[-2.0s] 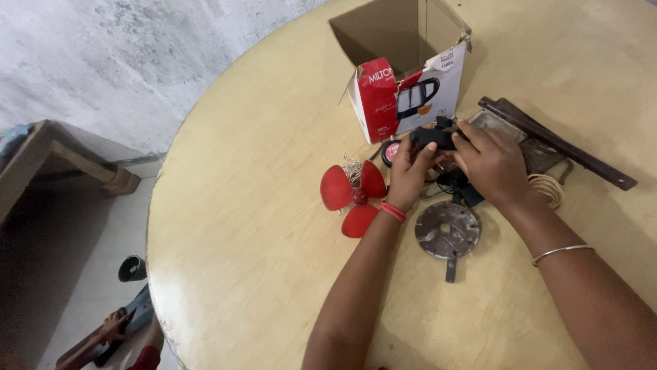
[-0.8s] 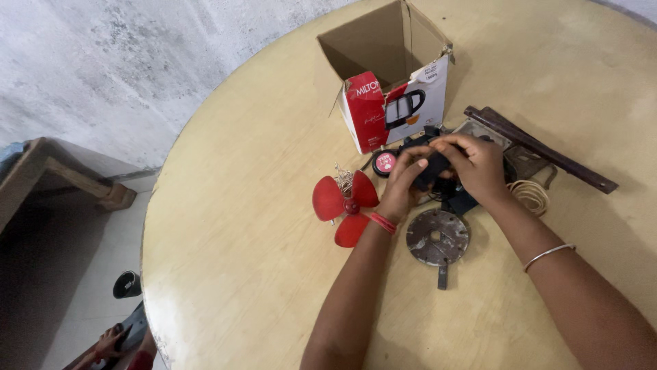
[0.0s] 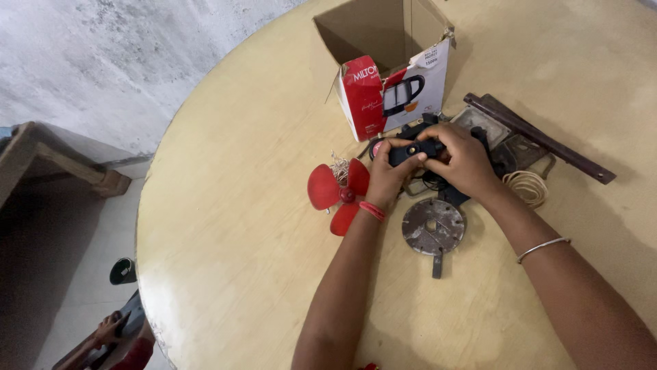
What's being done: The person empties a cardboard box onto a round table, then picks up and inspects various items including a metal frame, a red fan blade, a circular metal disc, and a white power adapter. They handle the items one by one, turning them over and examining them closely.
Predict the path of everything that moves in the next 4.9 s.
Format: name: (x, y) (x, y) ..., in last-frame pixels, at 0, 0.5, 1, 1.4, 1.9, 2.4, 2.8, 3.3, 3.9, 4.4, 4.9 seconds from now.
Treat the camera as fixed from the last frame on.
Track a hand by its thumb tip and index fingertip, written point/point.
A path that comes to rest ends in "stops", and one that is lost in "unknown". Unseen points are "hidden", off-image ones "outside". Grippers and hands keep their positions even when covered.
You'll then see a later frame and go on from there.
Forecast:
black plastic phone holder clamp: (414, 152) (415, 149) (411, 156) (414, 150) (422, 146) (424, 150) (425, 151) (429, 145) (423, 131) (424, 130) (425, 126)
left hand: (422, 159)/(409, 146) (404, 144)/(405, 129) (400, 141)/(399, 134) (384, 138)/(394, 131) (413, 144)/(404, 124) (408, 141)/(414, 121) (414, 141)/(421, 123) (407, 138)/(418, 125) (409, 140)/(409, 126) (419, 138)/(411, 131) (416, 146)/(403, 117)
right hand: (421, 159)/(424, 137) (420, 159)/(420, 138) (419, 163)/(418, 145) (415, 159)/(419, 141) (419, 158)/(426, 137) (422, 162)/(420, 140) (421, 165)/(421, 146) (421, 157)/(432, 133) (419, 141)/(422, 123) (419, 132)/(425, 117) (415, 137)/(426, 112)

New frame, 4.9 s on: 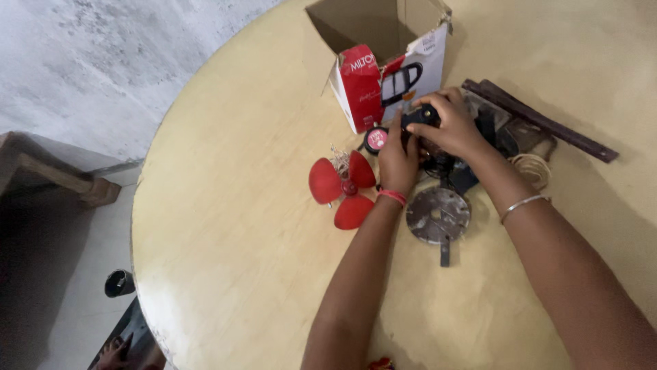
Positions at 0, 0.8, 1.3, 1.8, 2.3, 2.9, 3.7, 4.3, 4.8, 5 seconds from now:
black plastic phone holder clamp: (420, 118) (417, 124) (427, 116) (415, 125) (420, 137) (420, 136) (402, 126) (401, 129) (411, 123) (415, 125)
left hand: (412, 139)/(398, 110) (417, 137)/(393, 106) (420, 129)/(397, 100) (411, 128)/(401, 121) (395, 117)/(404, 130) (397, 116)/(402, 135) (386, 119)/(390, 125) (387, 120)/(390, 127) (395, 116)/(392, 128) (397, 119)/(394, 128)
right hand: (411, 131)/(420, 104) (420, 122)/(419, 111) (408, 122)/(427, 104) (430, 100)/(429, 101) (426, 105)/(423, 108) (425, 103)/(422, 114) (415, 117)/(415, 112) (415, 126)/(411, 116) (423, 106)/(422, 117) (427, 101)/(441, 125)

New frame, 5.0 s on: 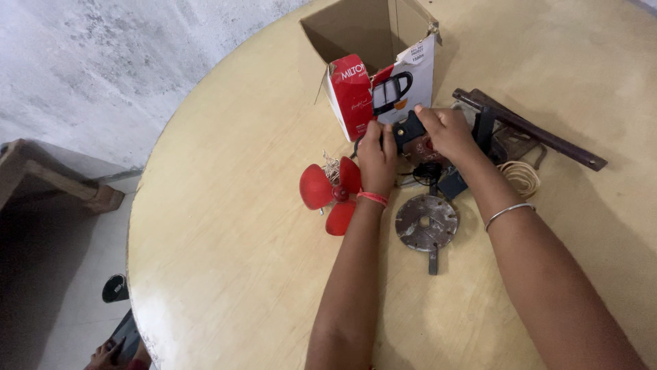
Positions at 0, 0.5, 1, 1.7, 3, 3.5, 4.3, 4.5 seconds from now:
left hand: (388, 124)/(385, 133) (412, 137)/(405, 132) (398, 130)/(396, 131) (413, 134)/(392, 130) (403, 130)/(395, 116) (398, 129)/(384, 112) (401, 126)/(386, 112) (405, 133)/(395, 118)
right hand: (418, 107)/(432, 131) (421, 108)/(427, 131) (420, 101)/(428, 122) (427, 97)/(436, 118) (435, 94)/(441, 117) stops

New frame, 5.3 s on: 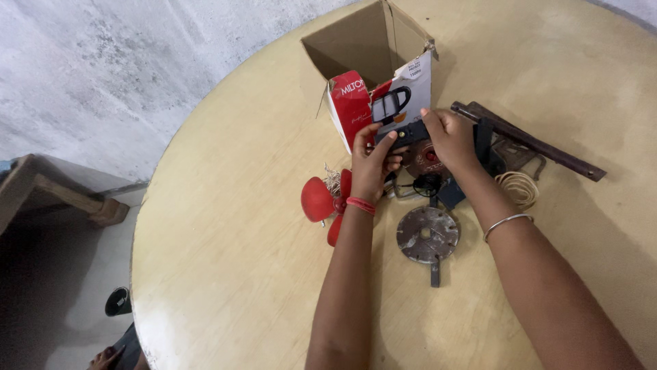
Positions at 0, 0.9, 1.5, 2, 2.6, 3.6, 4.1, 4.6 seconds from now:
black plastic phone holder clamp: (403, 136) (390, 135) (391, 139) (389, 138) (392, 137) (389, 139) stops
left hand: (390, 136)/(386, 132) (373, 134)/(378, 134) (374, 136)/(379, 134) (374, 136)/(377, 134) (373, 135)/(375, 130) (363, 135)/(369, 129) (366, 136)/(370, 132) (363, 139)/(367, 135)
right hand: (424, 110)/(434, 129) (417, 121)/(419, 126) (417, 125)/(414, 127) (421, 128)/(419, 124) (418, 124)/(414, 121) (417, 125)/(414, 129) (419, 125)/(420, 127) (423, 125)/(421, 122)

